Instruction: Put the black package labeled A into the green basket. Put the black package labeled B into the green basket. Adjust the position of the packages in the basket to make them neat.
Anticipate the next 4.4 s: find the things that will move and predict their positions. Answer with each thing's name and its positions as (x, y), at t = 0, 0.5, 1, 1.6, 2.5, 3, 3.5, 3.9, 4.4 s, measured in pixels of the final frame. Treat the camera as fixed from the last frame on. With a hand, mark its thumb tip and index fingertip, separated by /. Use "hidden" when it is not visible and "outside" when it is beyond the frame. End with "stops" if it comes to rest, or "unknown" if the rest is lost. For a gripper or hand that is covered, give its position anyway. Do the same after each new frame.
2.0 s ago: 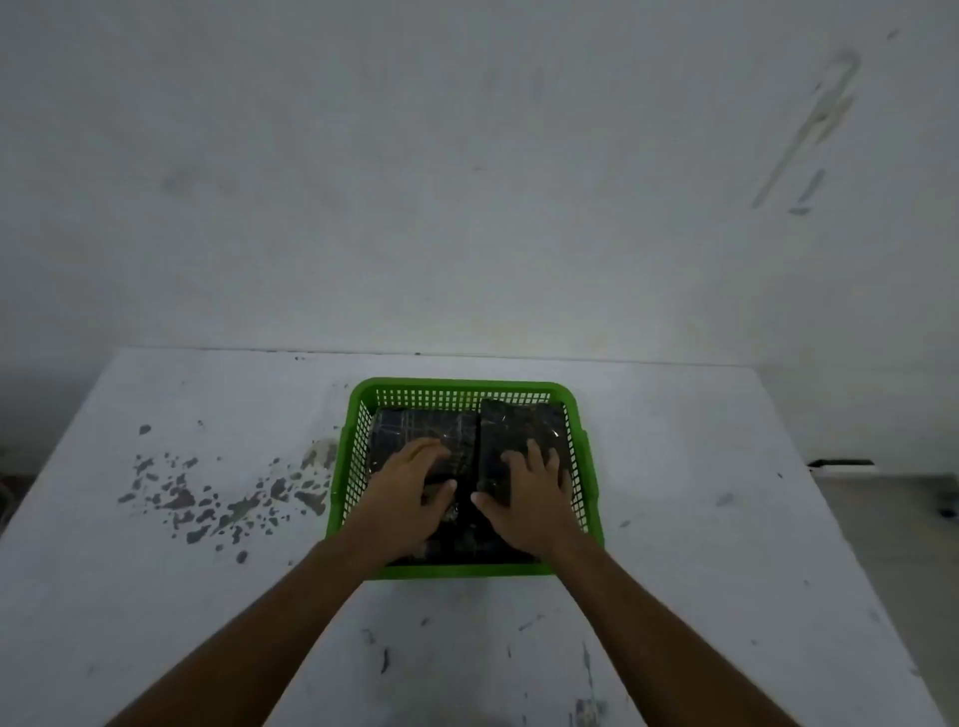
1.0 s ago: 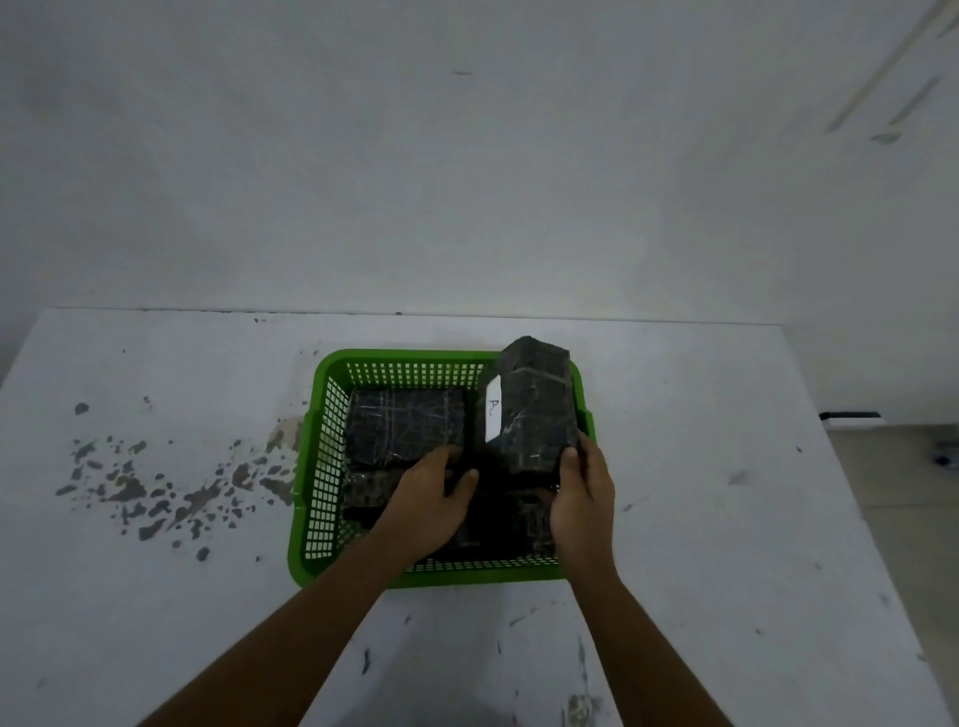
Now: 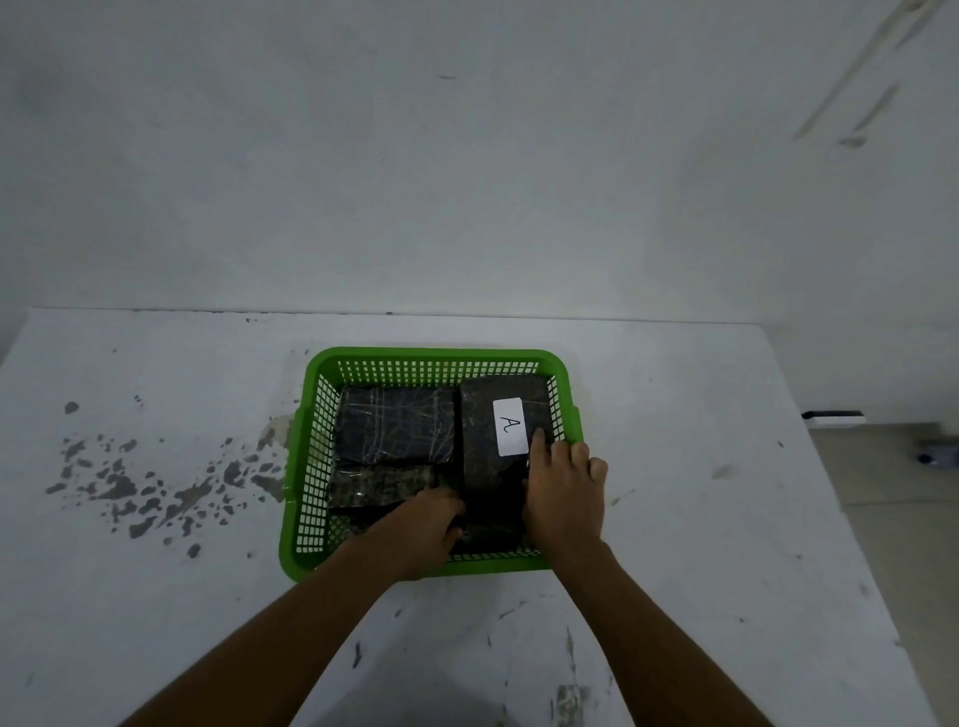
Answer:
large square black package labeled A: (505, 430) (538, 485) stops
wide rectangular black package labeled A: (396, 424) (396, 424) (396, 424) (396, 424) (396, 424) (396, 424) (414, 468) (410, 458) (421, 465)
long black package labeled B: (485, 528) (465, 530) (463, 547) (485, 562) (483, 572) (508, 623) stops
small narrow black package labeled A: (381, 486) (381, 486) (381, 486) (381, 486) (381, 486) (381, 486) (393, 542) (392, 567) (392, 567)
left hand: (460, 522)/(461, 515) (446, 529)/(450, 522) (436, 550)/(436, 530) (444, 544)/(441, 526) (444, 588)/(447, 594) (430, 580)/(436, 577) (384, 538)/(384, 516) (378, 514)/(367, 471) (380, 494)/(372, 440)
right hand: (532, 472)/(546, 427) (482, 525)/(487, 511) (474, 559)/(493, 538) (522, 533)/(510, 521) (519, 532)/(517, 526) (500, 533)/(498, 523) (456, 516)/(450, 465) (461, 454)/(448, 440) (468, 411)/(466, 431)

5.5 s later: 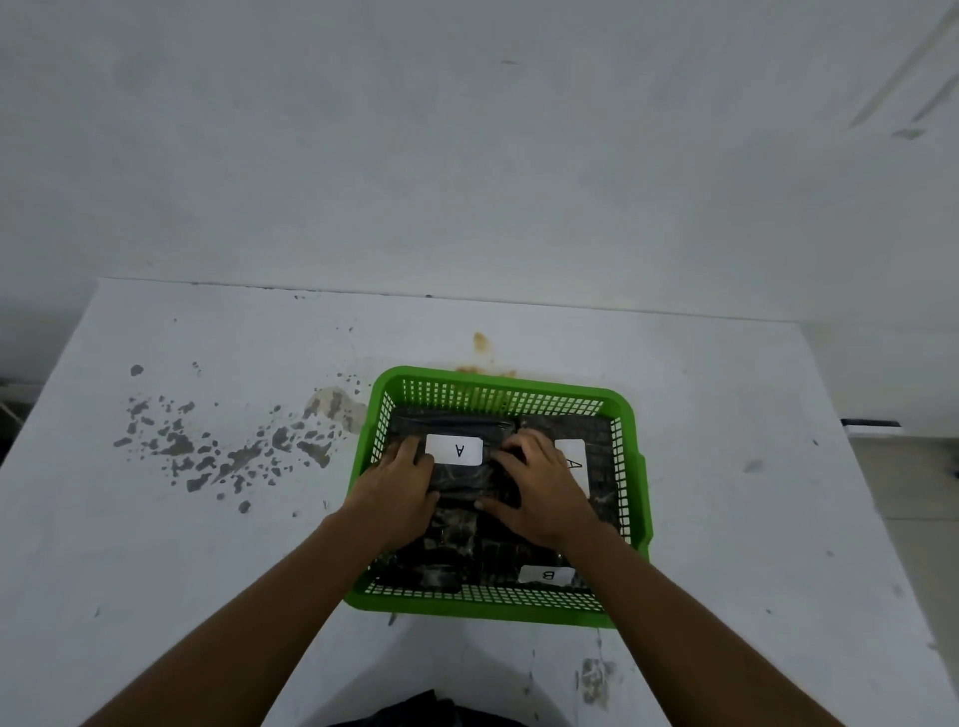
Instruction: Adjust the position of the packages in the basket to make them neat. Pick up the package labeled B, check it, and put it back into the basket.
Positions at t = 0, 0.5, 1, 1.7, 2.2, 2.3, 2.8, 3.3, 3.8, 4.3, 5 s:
small narrow black package labeled A: (442, 529) (442, 529) (423, 527) (429, 537) (433, 521) stops
small black package labeled B: (427, 573) (427, 573) (427, 573) (427, 573) (427, 573) (427, 573) (411, 639) (423, 611) (395, 570) (339, 586) (415, 592)
left hand: (438, 489)/(427, 457) (405, 528)/(414, 500) (371, 573)/(387, 508) (409, 589)/(391, 539) (415, 608)/(402, 556) (415, 603)/(405, 556) (402, 613)/(404, 569) (394, 574)/(395, 541) (345, 541)/(344, 520) (336, 565)/(318, 525) (408, 626)/(385, 559)
right hand: (478, 499)/(495, 453) (480, 486)/(488, 462) (463, 564)/(451, 508) (435, 548)/(458, 503) (453, 536)/(472, 508) (457, 529)/(480, 518) (422, 621)/(439, 592) (456, 544)/(465, 574) (444, 527)/(436, 523) (392, 553)/(391, 532) (435, 558)/(445, 552)

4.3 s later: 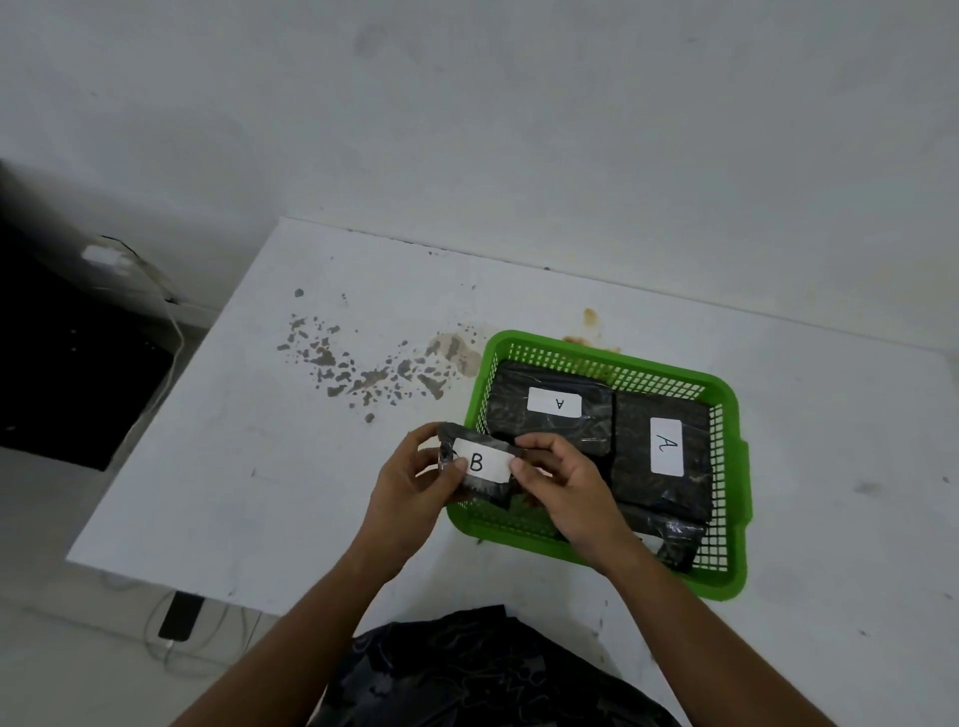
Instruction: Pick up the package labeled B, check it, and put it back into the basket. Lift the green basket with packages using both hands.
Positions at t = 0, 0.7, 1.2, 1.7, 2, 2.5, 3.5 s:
green plastic basket: (599, 459) (599, 459) (599, 459) (599, 459) (593, 455) (588, 402) (592, 347)
long black package labeled B: (652, 537) (652, 537) (642, 529) (621, 527) stops
small black package labeled B: (479, 463) (516, 507) stops
left hand: (463, 460)/(452, 425) (508, 535)/(493, 475) (517, 542)/(491, 461) (516, 548)/(494, 470) (512, 548)/(481, 451) (518, 482)/(482, 400) (524, 344)/(495, 276)
right hand: (510, 462)/(513, 443) (533, 489)/(541, 488) (626, 519)/(624, 515) (648, 531)/(643, 501) (678, 548)/(708, 509) (652, 506)/(710, 450) (692, 376)/(725, 335)

